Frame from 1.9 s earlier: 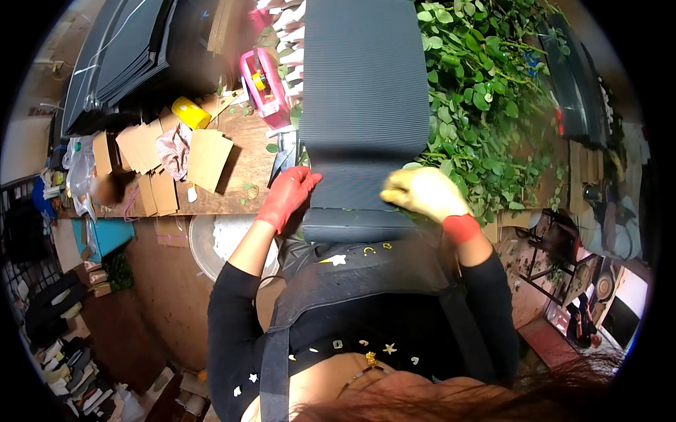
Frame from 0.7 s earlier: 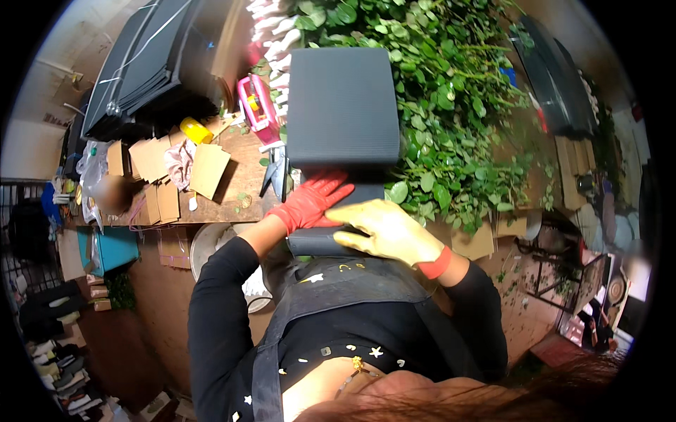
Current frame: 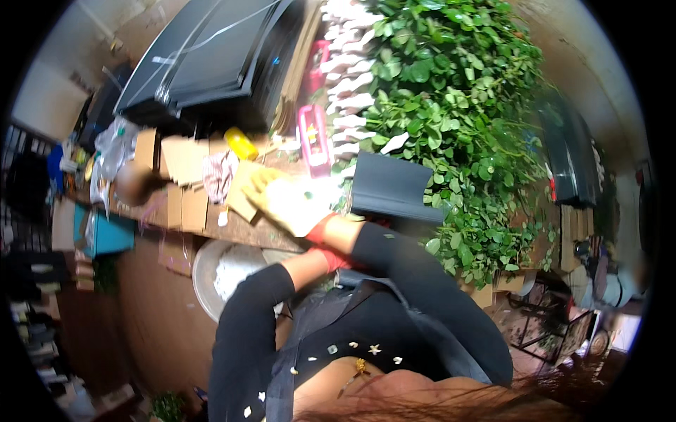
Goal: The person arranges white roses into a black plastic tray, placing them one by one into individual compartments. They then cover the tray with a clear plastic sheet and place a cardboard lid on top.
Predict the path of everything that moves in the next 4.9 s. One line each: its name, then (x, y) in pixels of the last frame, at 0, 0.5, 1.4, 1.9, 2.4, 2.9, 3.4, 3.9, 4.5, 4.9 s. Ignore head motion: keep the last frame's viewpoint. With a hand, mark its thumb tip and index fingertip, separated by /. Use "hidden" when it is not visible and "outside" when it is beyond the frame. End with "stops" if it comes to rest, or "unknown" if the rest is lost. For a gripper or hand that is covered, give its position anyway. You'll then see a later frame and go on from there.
black corrugated wrapping sheet: (393, 200) (394, 208) (398, 212) (409, 214) stops
brown cardboard piece: (245, 190) (356, 249) (367, 243) (365, 241) (363, 243) (364, 234) stops
white rose with leafy stem: hidden hidden hidden (440, 169) (442, 208) (412, 270) stops
white rose with leafy stem: hidden hidden hidden hidden hidden hidden (508, 94) (428, 189) hidden hidden
left hand: (375, 268)/(387, 239) (375, 270)/(388, 243) (357, 260)/(361, 251) (352, 256)/(356, 250) (350, 262)/(356, 242) (350, 270)/(356, 258) stops
right hand: (258, 199)/(246, 186) (353, 257)/(345, 240) (375, 249)/(383, 257) (443, 173)/(439, 164) (481, 224)/(477, 211) (465, 219)/(464, 207) (520, 101)/(518, 99) (412, 175)/(414, 174) (444, 204)/(434, 184) (440, 156)/(449, 113)

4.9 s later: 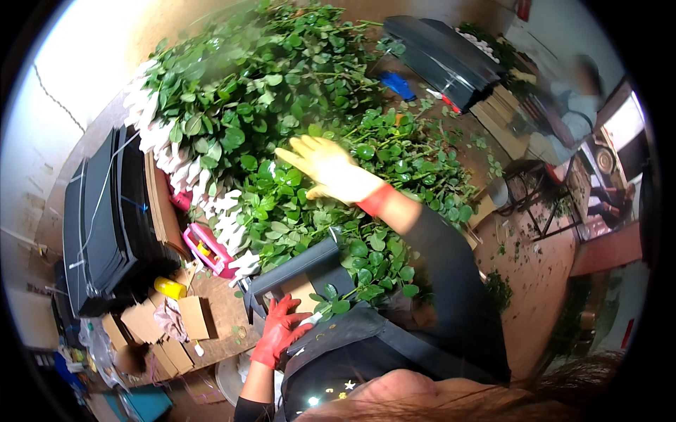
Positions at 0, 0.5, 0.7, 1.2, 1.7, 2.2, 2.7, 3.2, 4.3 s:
bunch of leafy white roses: (317, 200) (313, 195) (312, 171) (321, 208) (313, 202) hidden hidden hidden hidden
white rose with leafy stem: hidden hidden hidden hidden hidden (276, 169) (291, 185) (316, 195) (358, 281)
left hand: (312, 329)/(310, 316) (311, 327)/(310, 315) (312, 327)/(311, 314) (312, 327)/(311, 315) (312, 327)/(311, 315) (310, 326)/(309, 315) (311, 327)/(310, 316) (311, 323)/(309, 313) (304, 315)/(303, 304)
right hand: (306, 186)/(279, 148) (317, 205)/(304, 189) (300, 173)/(294, 165) (332, 223)/(331, 215) (351, 205)/(352, 201) (281, 162)/(281, 159) (313, 177)/(292, 178) (366, 154)/(339, 146) (348, 210)/(338, 203)

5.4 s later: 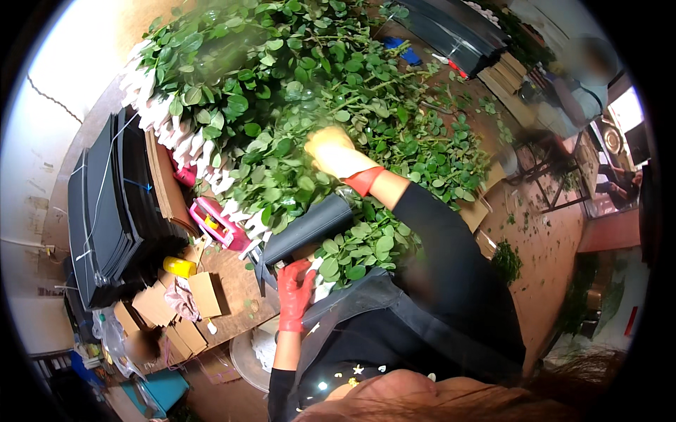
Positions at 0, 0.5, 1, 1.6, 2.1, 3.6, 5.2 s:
white rose with leafy stem: (315, 153) (318, 230) (369, 235) (369, 235) hidden hidden hidden
white rose with leafy stem: hidden hidden hidden (300, 153) (329, 149) hidden hidden
left hand: (313, 275)/(307, 261) (312, 277)/(307, 262) (319, 275)/(305, 258) (315, 268)/(308, 254) (312, 265)/(303, 253) (283, 273)/(282, 277) (316, 286)/(310, 287)
right hand: (321, 165)/(319, 158) (340, 212)/(331, 209) (396, 193)/(395, 188) (315, 153)/(314, 152) (374, 143)/(341, 136) (329, 248)/(333, 237) (346, 263)/(345, 260)

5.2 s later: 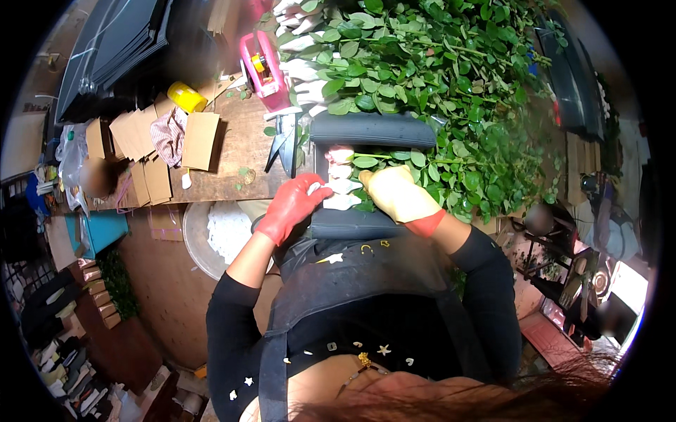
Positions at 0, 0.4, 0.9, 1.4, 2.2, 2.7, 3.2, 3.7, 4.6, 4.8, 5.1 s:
black corrugated wrapping sheet: (370, 137) (370, 137) (370, 137) (370, 137) (370, 137) (370, 137) (370, 137) (370, 137) (373, 125) (405, 110) (370, 190)
white mesh bud sleeve: (340, 203) (340, 203) (326, 199) hidden hidden hidden hidden hidden hidden hidden hidden
white mesh bud sleeve: (336, 187) (287, 198) hidden hidden hidden hidden hidden hidden hidden hidden hidden
left hand: (328, 192)/(319, 189) (302, 201)/(293, 200) (307, 193)/(306, 197) (343, 205)/(315, 149) (345, 197)/(334, 163) (345, 183)/(339, 171) (345, 181)/(324, 145) (347, 168)/(326, 140) (346, 171)/(325, 142) (345, 171)/(330, 144) (301, 180)/(295, 175)
right hand: (372, 187)/(371, 183) (363, 203)/(370, 194) (369, 201)/(365, 199) (365, 201)/(368, 202) (359, 174)/(365, 172) (362, 179)/(364, 165) (362, 169)/(365, 167) (354, 162)/(356, 155) (431, 121)/(414, 110) (457, 166)/(442, 158) (383, 189)/(367, 157)

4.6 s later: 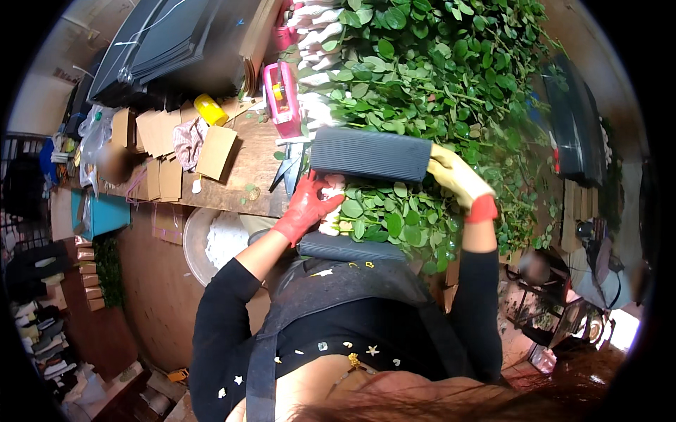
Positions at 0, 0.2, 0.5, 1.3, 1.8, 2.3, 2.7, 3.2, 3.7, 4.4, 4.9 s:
black corrugated wrapping sheet: (370, 160) (397, 149) (360, 218) (365, 185) (379, 175) (381, 177) (370, 176) (361, 166) stops
brown cardboard piece: (215, 152) (215, 152) (215, 152) (215, 152) (218, 157) (357, 209) (341, 206) (342, 205) (338, 209) (346, 198) (346, 198)
white rose with leafy stem: hidden hidden hidden hidden hidden hidden hidden (440, 124) (440, 161) (403, 241) (403, 241)
white rose with leafy stem: hidden hidden hidden hidden hidden hidden hidden hidden hidden (445, 97) (451, 173)
left hand: (342, 201)/(328, 173) (342, 201)/(332, 175) (300, 204)/(296, 199) (353, 229)/(371, 192) (362, 226)/(378, 191) (359, 224)/(369, 196) (324, 217)/(339, 205) (332, 219)/(340, 212) (330, 230)/(337, 202) (336, 236)/(343, 221) (327, 241)/(338, 224)
right hand: (424, 161)/(410, 150) (442, 203)/(428, 194) (374, 222)/(363, 190) (330, 251)/(320, 229) (230, 165)/(227, 153) (361, 208)/(360, 207) (348, 208)/(355, 218) (431, 121)/(433, 117) (480, 185)/(482, 170) (441, 91)/(445, 81) (485, 183)/(477, 172)

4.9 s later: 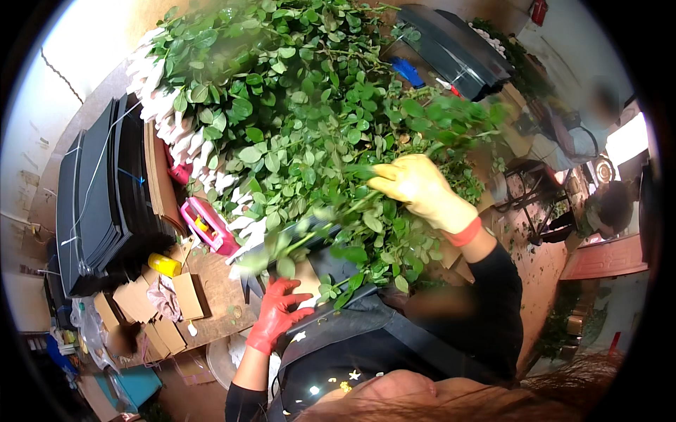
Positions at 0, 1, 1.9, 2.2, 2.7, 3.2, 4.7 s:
white rose with leafy stem: (354, 206) (356, 258) stops
white rose with leafy stem: hidden hidden (234, 45) (232, 136) (335, 184) hidden hidden
left hand: (312, 315)/(311, 297) (310, 298)/(306, 286) (304, 299)/(307, 288) (310, 295)/(308, 285) (311, 296)/(309, 286) (308, 297)/(306, 286) (307, 299)/(303, 287)
right hand: (392, 185)/(379, 183) (305, 140)/(300, 133) (242, 52)/(242, 48) (258, 122)/(232, 125) (361, 190)/(345, 182) (315, 157)/(310, 144) (318, 136)/(308, 114)

